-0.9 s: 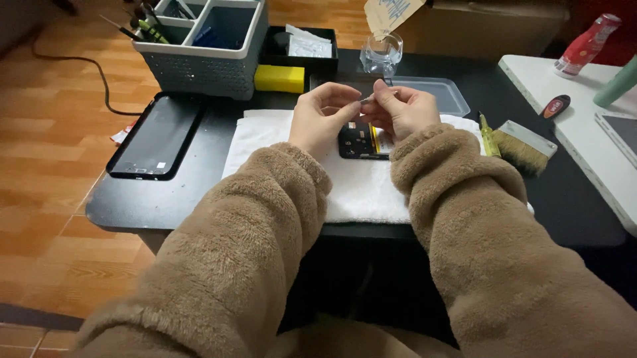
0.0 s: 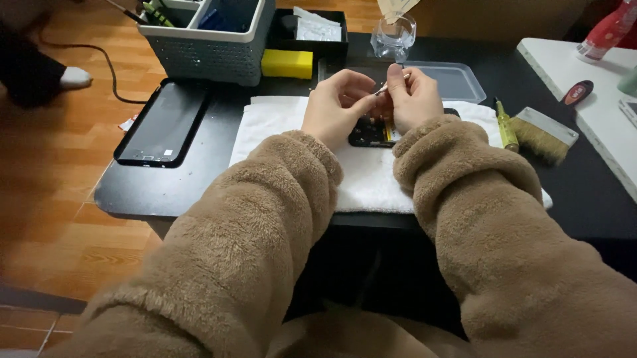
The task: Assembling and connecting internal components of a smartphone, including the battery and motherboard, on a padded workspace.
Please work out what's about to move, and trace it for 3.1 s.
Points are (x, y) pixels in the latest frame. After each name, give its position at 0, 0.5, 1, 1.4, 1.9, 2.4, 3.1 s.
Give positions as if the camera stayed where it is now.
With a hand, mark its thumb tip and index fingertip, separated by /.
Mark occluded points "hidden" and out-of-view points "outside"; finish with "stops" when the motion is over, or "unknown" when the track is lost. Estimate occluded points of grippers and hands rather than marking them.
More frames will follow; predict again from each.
small metal screwdriver: (392, 85) (395, 85) (395, 85) (395, 84) (396, 84) (397, 84) (365, 82)
left hand: (376, 97)/(374, 89) (384, 102)/(376, 88) (384, 99)/(381, 93) (379, 102)/(382, 91) (380, 102)/(381, 92) (341, 100)/(355, 77) (351, 114)/(347, 81)
right hand: (390, 64)/(387, 86) (396, 63)/(395, 80) (396, 65)/(394, 81) (397, 63)/(394, 79) (397, 63)/(393, 81) (397, 61)/(391, 82) (354, 69)/(354, 83)

